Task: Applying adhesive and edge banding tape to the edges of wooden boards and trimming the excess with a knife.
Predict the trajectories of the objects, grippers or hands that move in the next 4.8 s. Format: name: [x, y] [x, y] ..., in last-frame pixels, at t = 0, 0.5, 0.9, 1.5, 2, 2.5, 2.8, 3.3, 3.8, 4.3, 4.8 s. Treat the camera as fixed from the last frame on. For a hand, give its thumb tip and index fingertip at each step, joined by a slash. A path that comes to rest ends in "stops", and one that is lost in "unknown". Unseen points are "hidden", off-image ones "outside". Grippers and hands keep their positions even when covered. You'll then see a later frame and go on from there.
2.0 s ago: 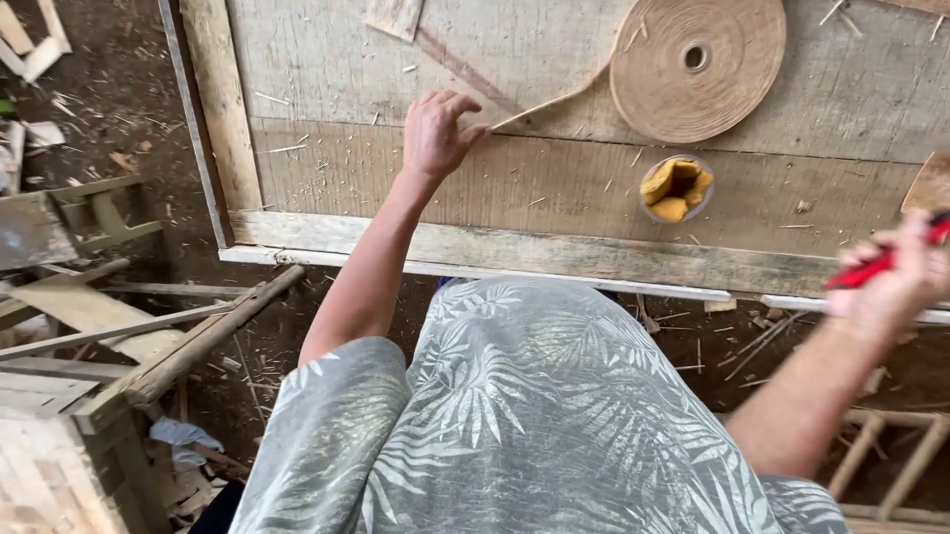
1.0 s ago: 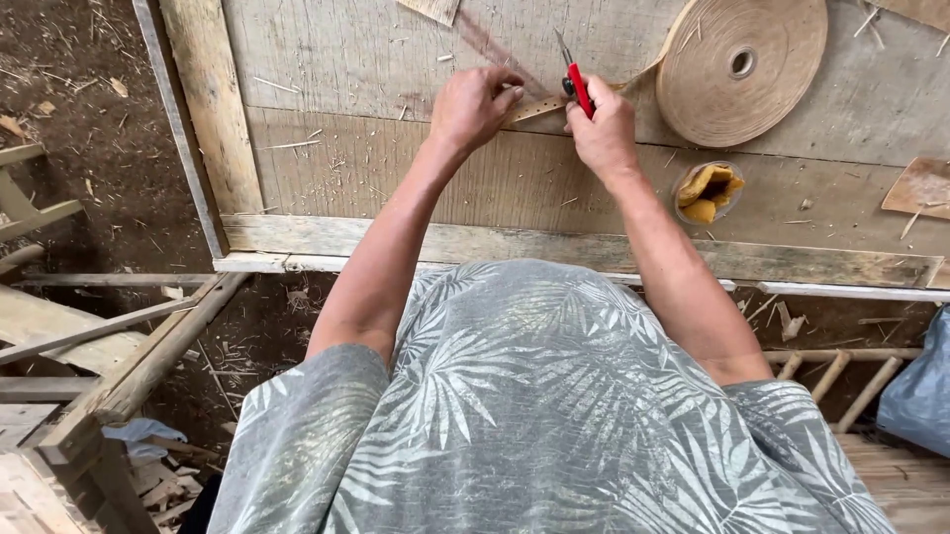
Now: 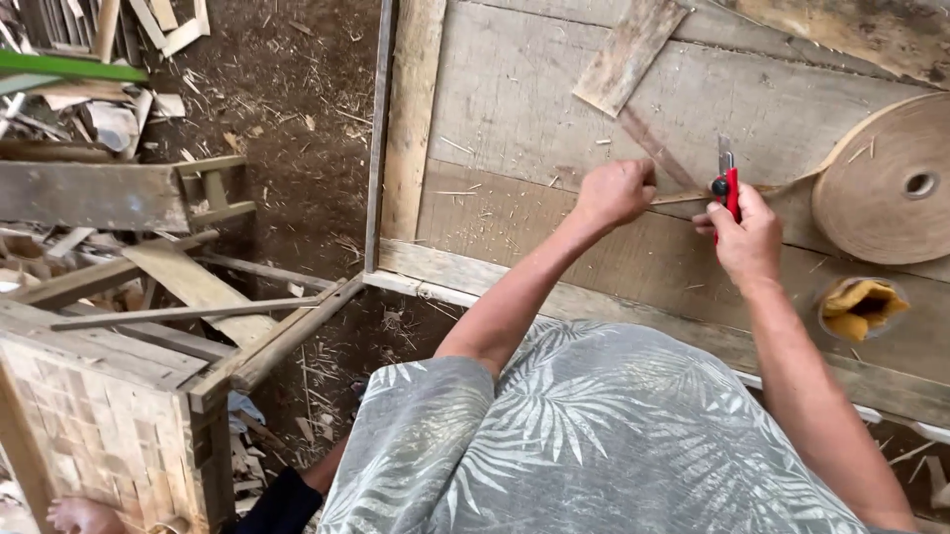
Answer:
red utility knife: [729, 187] [719, 193] [713, 195] [708, 198] [680, 231] [673, 230] [673, 233] [695, 264] [692, 267] [705, 274] [705, 274]
roll of brown tape: [913, 184] [907, 188] [902, 192] [906, 193] [901, 196] stops
short strip of brown tape: hidden hidden hidden hidden hidden hidden hidden [648, 201] [643, 199] [693, 266] [816, 338]
left hand: [656, 193]/[652, 190] [649, 189]/[643, 186] [644, 172]/[641, 183] [645, 192]/[636, 185] [658, 191]/[634, 182] [647, 189]/[634, 181] [638, 183]/[635, 182] [632, 182]/[632, 178] [615, 209]/[614, 204] [663, 279]/[661, 271] [776, 341]/[774, 331]
right hand: [715, 204]/[714, 186] [702, 208]/[704, 186] [698, 209]/[704, 184] [693, 213]/[705, 183] [674, 253]/[693, 216] [673, 257]/[688, 219] [671, 261]/[686, 225] [695, 283]/[702, 255] [684, 284]/[704, 259] [732, 282]/[732, 261] [848, 349]/[842, 344]

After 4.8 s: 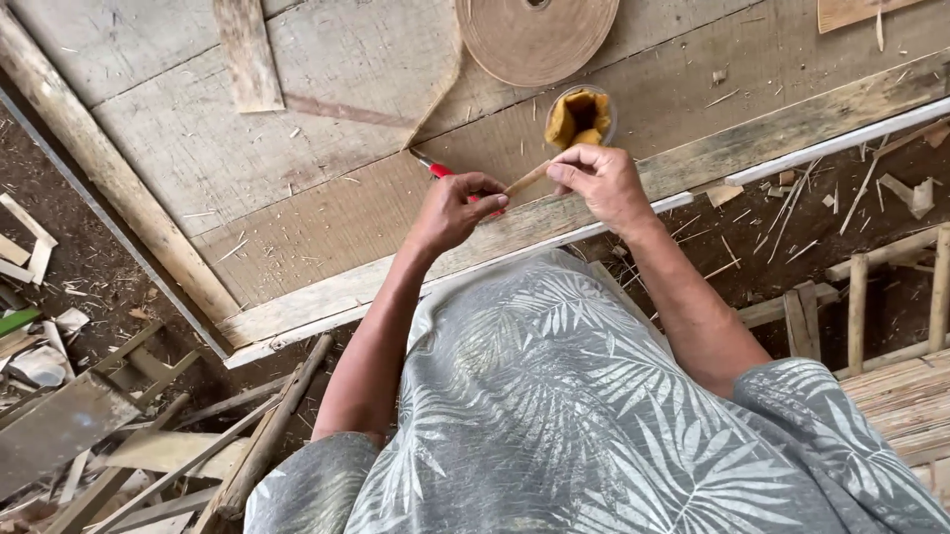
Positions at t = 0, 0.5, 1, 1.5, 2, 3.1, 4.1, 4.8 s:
short strip of brown tape: [528, 178] [556, 141] hidden hidden hidden [661, 11] [162, 172] outside
left hand: [506, 201]/[507, 192] [561, 155]/[543, 155] [567, 137]/[555, 85] [566, 128]/[562, 82] [559, 120]/[568, 80] [560, 128]/[562, 100] [109, 147]/[61, 122] [9, 40]/outside
right hand: [547, 171]/[545, 168] [571, 119]/[577, 118] [559, 122]/[564, 108] [579, 111]/[593, 117] [580, 113]/[588, 109] [689, 15]/[695, 14] [193, 166]/[190, 160] outside

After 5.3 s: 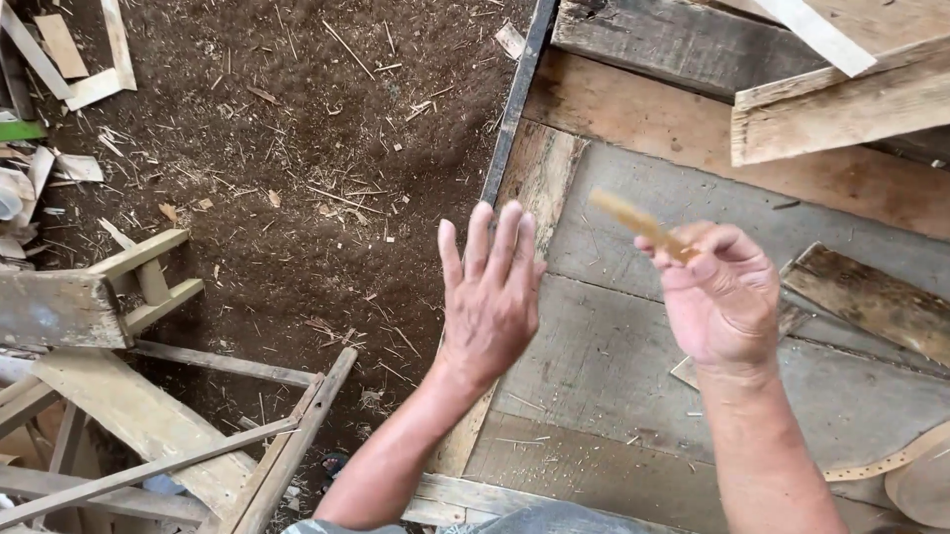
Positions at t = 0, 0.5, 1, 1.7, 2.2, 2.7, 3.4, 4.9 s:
short strip of brown tape: [638, 224] [560, 225] [551, 141] [546, 146] [559, 134] [557, 132] [559, 129] [550, 141]
left hand: [538, 262]/[528, 215] [537, 233]/[510, 204] [540, 226]/[528, 194] [573, 186]/[536, 148] [579, 192]/[530, 147] [569, 183]/[525, 139] [565, 188]/[520, 138] [545, 202]/[514, 152]
right hand: [694, 262]/[696, 261] [611, 188]/[611, 189] [597, 115]/[602, 122] [593, 104]/[604, 111] [605, 100]/[615, 110] [603, 101]/[614, 106] [600, 102]/[634, 92] [603, 152]/[581, 112]

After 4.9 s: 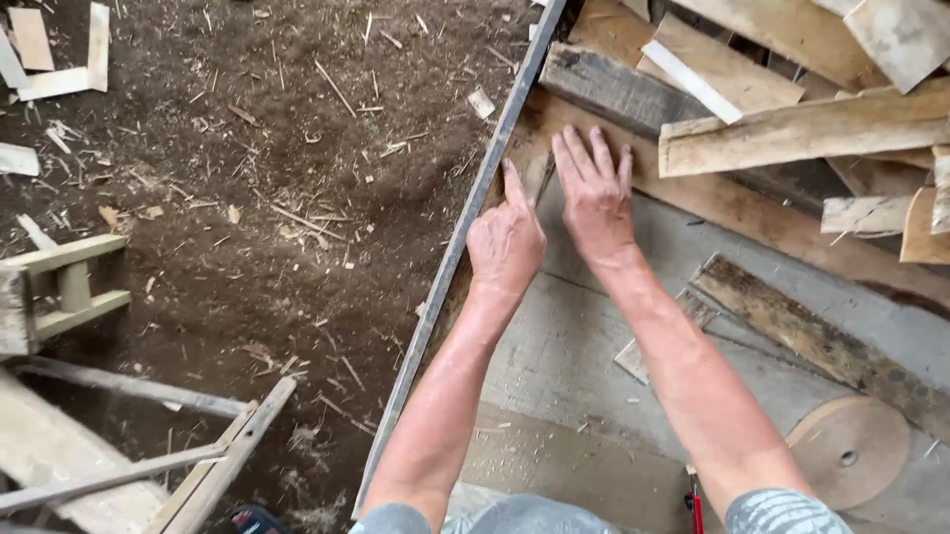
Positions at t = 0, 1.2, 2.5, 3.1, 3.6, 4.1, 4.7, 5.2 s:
red utility knife: [695, 507] [695, 507] [687, 491] [746, 517] [784, 495] [784, 490] [760, 504] [757, 500]
roll of brown tape: [848, 457] [848, 457] [848, 457] [848, 457] [847, 457] [839, 454] [826, 448] [826, 451]
left hand: [525, 200]/[503, 158] [545, 295]/[535, 255] [736, 493]/[722, 486] outside [719, 507]/[740, 487] [715, 471]/[743, 455] [703, 471]/[724, 449] [703, 473]/[724, 449]
right hand: [570, 168]/[557, 134] [599, 451]/[601, 419] [689, 508]/[699, 496] [730, 526]/[747, 513] [762, 504]/[780, 486] [761, 495]/[778, 473] [752, 523]/[768, 499] [748, 520]/[760, 494]

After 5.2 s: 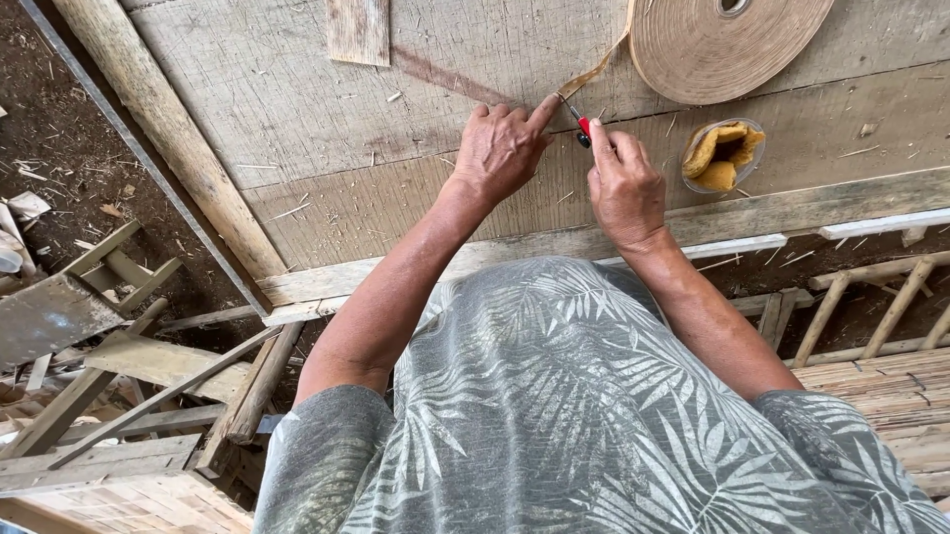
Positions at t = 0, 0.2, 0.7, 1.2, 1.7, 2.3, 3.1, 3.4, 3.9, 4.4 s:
red utility knife: [585, 131] [588, 132] [611, 152] hidden hidden hidden [625, 182] stops
short strip of brown tape: hidden hidden hidden hidden hidden hidden [520, 140] [567, 168] [679, 200] hidden
left hand: [548, 139]/[555, 95] [551, 138]/[554, 93] [540, 123]/[546, 98] [539, 103]/[538, 92] [538, 103]/[530, 107] [522, 112]/[520, 119] [519, 130]/[520, 124] [561, 159]/[552, 128] [619, 214]/[622, 163] [736, 155]/[762, 103]
right hand: [605, 162]/[594, 122] [607, 166]/[599, 125] [625, 172]/[626, 137] [579, 93]/[574, 70] [576, 75]/[568, 81] [554, 80]/[551, 87] [576, 140]/[570, 124] [578, 179]/[561, 186] [715, 202]/[709, 204] [726, 147]/[744, 139]

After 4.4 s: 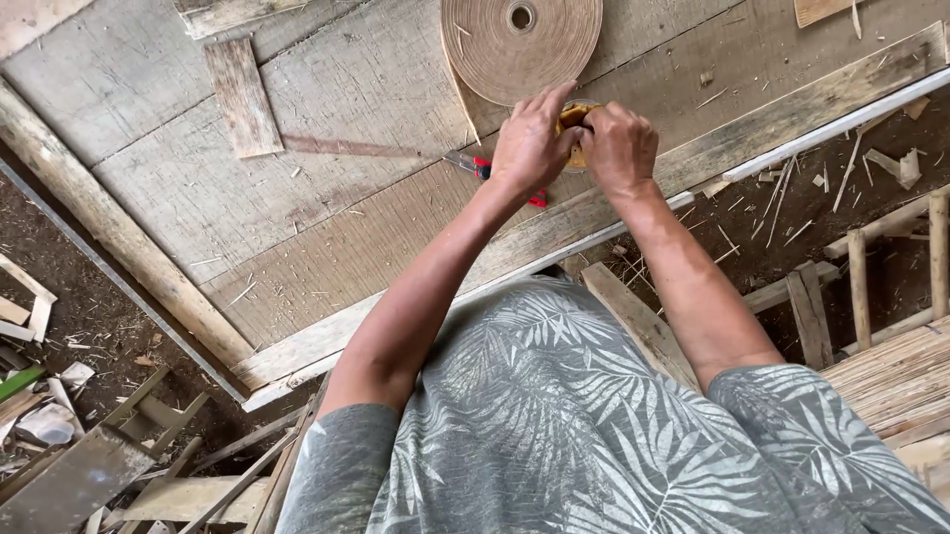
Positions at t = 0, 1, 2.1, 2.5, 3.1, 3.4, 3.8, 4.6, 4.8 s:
short strip of brown tape: hidden hidden hidden [509, 139] [312, 295] [338, 283] [304, 301] [265, 365] [267, 363]
left hand: [573, 129]/[572, 83] [565, 134]/[584, 89] [593, 139]/[571, 97] [317, 307]/[302, 288] [231, 388]/[222, 383] [241, 380]/[224, 373] [239, 378]/[223, 370] [259, 362]/[183, 362] [258, 363]/[181, 366]

